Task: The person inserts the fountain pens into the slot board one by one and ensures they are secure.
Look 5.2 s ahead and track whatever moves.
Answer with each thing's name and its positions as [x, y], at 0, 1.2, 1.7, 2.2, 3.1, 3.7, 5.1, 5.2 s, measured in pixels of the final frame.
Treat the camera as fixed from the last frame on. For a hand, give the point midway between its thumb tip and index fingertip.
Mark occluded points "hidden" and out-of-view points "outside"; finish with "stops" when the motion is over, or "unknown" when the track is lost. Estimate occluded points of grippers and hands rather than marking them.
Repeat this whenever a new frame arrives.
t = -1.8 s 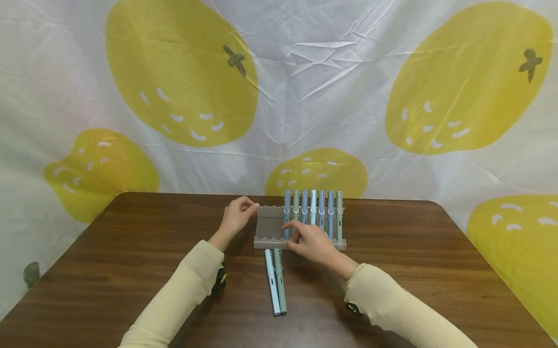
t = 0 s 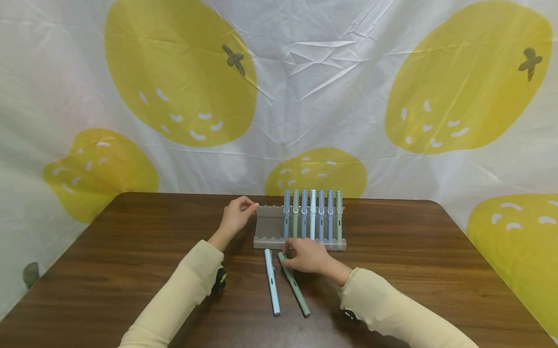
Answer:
green fountain pen: [294, 284] [300, 278] [295, 259] [289, 234] [282, 213] stops
right hand: [286, 253] [286, 243] [289, 226] [288, 205] [288, 190] [283, 195] stops

